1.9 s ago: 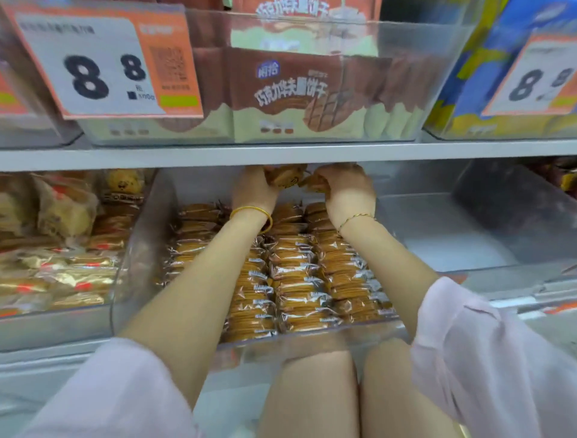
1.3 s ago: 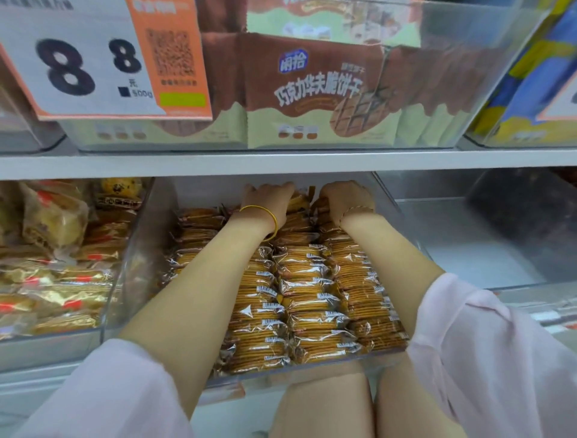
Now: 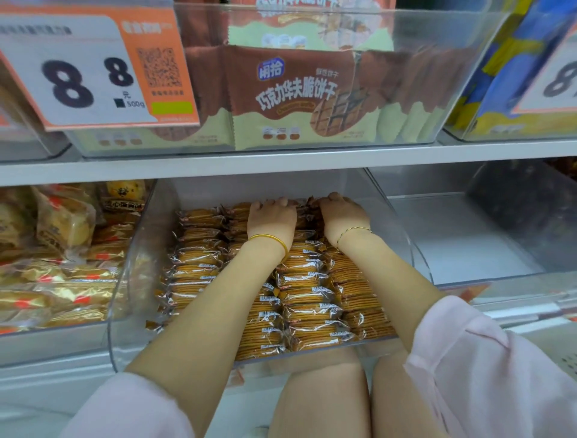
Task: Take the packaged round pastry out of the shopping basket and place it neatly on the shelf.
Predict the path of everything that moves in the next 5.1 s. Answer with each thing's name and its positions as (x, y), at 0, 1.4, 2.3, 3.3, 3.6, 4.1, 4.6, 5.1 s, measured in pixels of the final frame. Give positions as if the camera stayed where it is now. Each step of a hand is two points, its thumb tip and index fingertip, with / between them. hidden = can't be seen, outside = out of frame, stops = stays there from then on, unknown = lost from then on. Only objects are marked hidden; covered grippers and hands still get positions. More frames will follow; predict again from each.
round banana pastry packet: hidden outside (541, 433) (300, 354) (180, 340) (176, 335) (178, 340) (180, 342)
round banana pastry packet: hidden outside (556, 390) (409, 364) (252, 344) (257, 338) (238, 353) (238, 353)
left hand: (280, 219)/(286, 206) outside (533, 423)/(521, 415) (285, 368)/(282, 349) (148, 362)/(179, 318) (132, 343)/(168, 309) (139, 348)/(172, 312) (165, 351)/(177, 312)
right hand: (331, 219)/(322, 201) outside (554, 383)/outside (409, 352)/(402, 319) (266, 337)/(257, 304) (272, 321)/(260, 289) (252, 338)/(237, 301) (260, 342)/(231, 307)

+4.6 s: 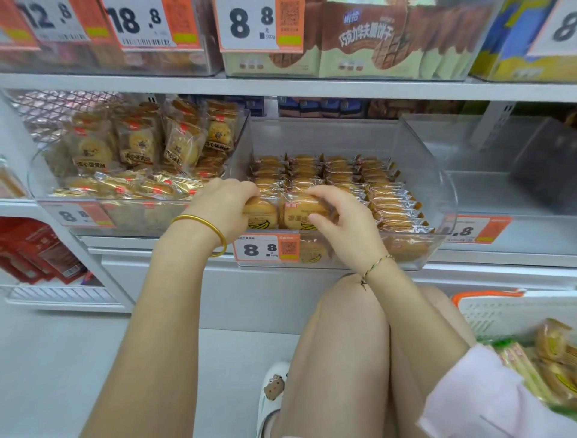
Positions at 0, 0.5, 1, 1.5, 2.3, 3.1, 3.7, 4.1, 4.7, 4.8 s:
round banana pastry packet: (553, 340) (553, 340) (553, 340) (553, 340) (555, 338) (501, 334) (505, 349) (516, 307) (318, 157) (287, 162)
round banana pastry packet: hidden hidden hidden hidden outside outside outside outside (424, 163) (366, 162)
left hand: (238, 209)/(257, 196) (252, 215)/(261, 196) (252, 218)/(260, 190) (287, 204)/(292, 162) (561, 336)/outside (555, 337)/(528, 321) (547, 344)/(551, 335) (555, 313)/(562, 298) (316, 159)/(328, 136) (270, 163)/(282, 141)
right hand: (312, 212)/(305, 186) (316, 220)/(299, 192) (315, 225)/(321, 171) (331, 228)/(342, 171) outside (529, 349)/(552, 321) outside outside (420, 169)/(409, 140) (369, 161)/(357, 136)

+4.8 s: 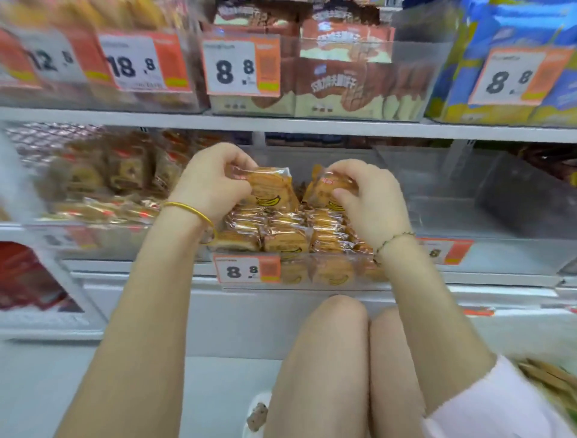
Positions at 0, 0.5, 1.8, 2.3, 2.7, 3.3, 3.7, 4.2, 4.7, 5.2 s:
round banana pastry packet: (267, 189) (238, 218) hidden hidden hidden hidden hidden hidden (239, 226) (239, 226)
round banana pastry packet: (330, 191) (276, 218) hidden hidden hidden hidden (287, 225) stops
round banana pastry packet: hidden hidden hidden hidden (533, 368) (508, 334) (448, 296) (337, 187) (246, 202) (244, 214)
round banana pastry packet: hidden hidden hidden hidden (540, 366) (522, 313) (490, 287) (421, 209) (296, 199) (283, 215)
left hand: (248, 191)/(259, 172) (218, 206)/(236, 206) (488, 305)/(503, 308) (526, 343)/(534, 350) (518, 335)/(527, 342) (510, 323)/(506, 304) (453, 280)/(456, 265) (316, 179)/(339, 155) (229, 199)/(245, 187) (219, 205)/(243, 205)
right hand: (337, 189)/(326, 168) (291, 214)/(272, 204) (503, 324)/(488, 309) (539, 373)/(560, 356) (528, 366)/(544, 362) (535, 330)/(551, 303) (496, 281)/(508, 270) (418, 212)/(438, 195) (303, 197)/(299, 180) (299, 207)/(282, 202)

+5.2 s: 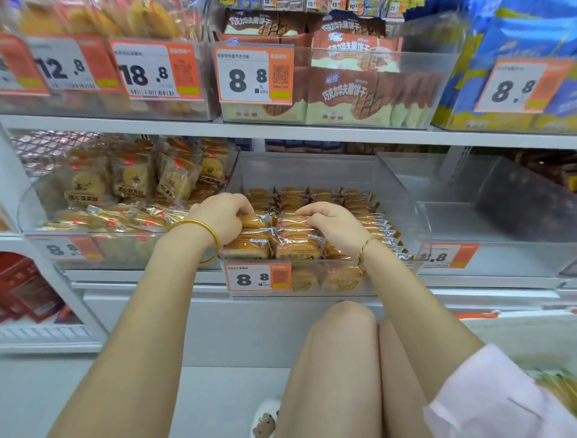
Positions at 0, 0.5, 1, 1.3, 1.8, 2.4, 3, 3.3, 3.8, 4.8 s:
round banana pastry packet: hidden hidden hidden (546, 391) (544, 371) (455, 260) (256, 196) (247, 208) (245, 211) (258, 213)
left hand: (231, 213)/(255, 212) (284, 200)/(298, 188) (510, 336)/(527, 336) (524, 342)/(536, 348) (524, 333)/(529, 333) (432, 254)/(437, 237) (225, 199)/(236, 171) (206, 211)/(231, 196) (198, 218)/(215, 188) (251, 230)/(248, 209)
right hand: (311, 213)/(294, 209) (348, 213)/(338, 198) (535, 358)/(525, 348) (543, 390)/(558, 394) (528, 371)/(550, 364) (470, 269)/(481, 254) (272, 193)/(267, 178) (264, 203)/(258, 203) (262, 200)/(258, 207) (336, 211)/(327, 195)

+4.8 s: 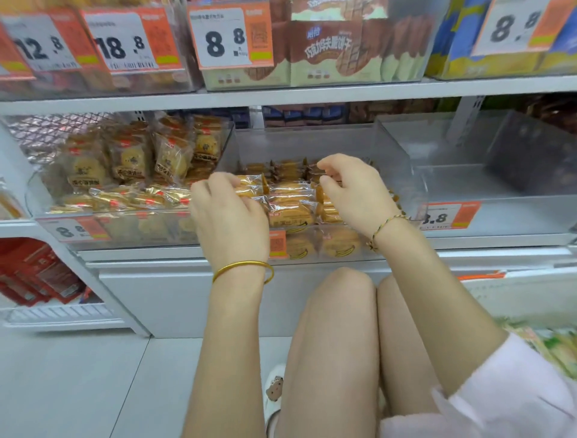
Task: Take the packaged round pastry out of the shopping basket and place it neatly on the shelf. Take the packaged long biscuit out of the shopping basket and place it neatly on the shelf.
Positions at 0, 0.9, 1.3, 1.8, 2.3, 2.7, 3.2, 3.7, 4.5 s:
bunch of long green-edged biscuit packets: hidden hidden hidden (510, 365) (482, 353) (480, 353) (534, 317) (570, 205) (475, 161)
left hand: (238, 197)/(235, 177) (491, 237)/(511, 230) (533, 306)/(551, 311) (500, 333)/(517, 339) (466, 332)/(468, 318) (460, 330)/(459, 322) (502, 292)/(512, 293) (536, 195)/(533, 182) (449, 159)/(441, 151)
right hand: (325, 174)/(317, 160) (525, 229)/(507, 215) (570, 318)/(552, 306) (556, 364)/(535, 349) (491, 371)/(485, 366) (481, 368)/(497, 373) (556, 329)/(546, 317) outside (481, 174)/(480, 160)

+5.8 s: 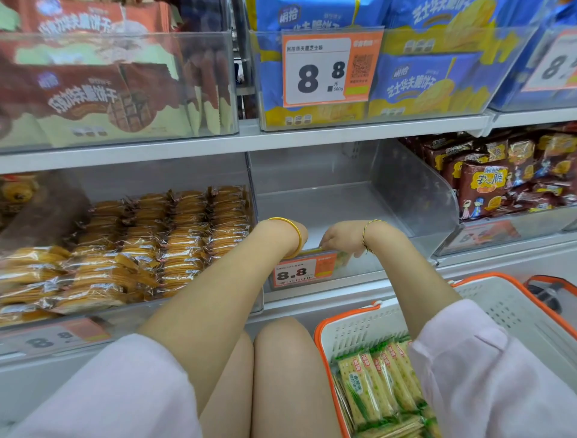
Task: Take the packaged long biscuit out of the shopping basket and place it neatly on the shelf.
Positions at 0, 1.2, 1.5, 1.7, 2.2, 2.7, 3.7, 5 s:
bunch of long green-edged biscuit packets: (362, 388) (362, 388) (365, 379) (367, 369) (404, 302) (337, 205) (305, 243) (299, 240)
left hand: (287, 247)/(289, 250) (372, 323)/(384, 321) (360, 316)/(370, 317) (352, 317)/(362, 319) (392, 312)/(398, 269) (319, 213)/(314, 191) (328, 244)/(303, 236) (365, 311)/(385, 310)
right hand: (324, 245)/(320, 252) (410, 379)/(401, 366) (366, 379)/(381, 372) (356, 377)/(383, 363) (394, 324)/(399, 293) (352, 219)/(347, 189) (306, 234)/(305, 237) (381, 387)/(396, 375)

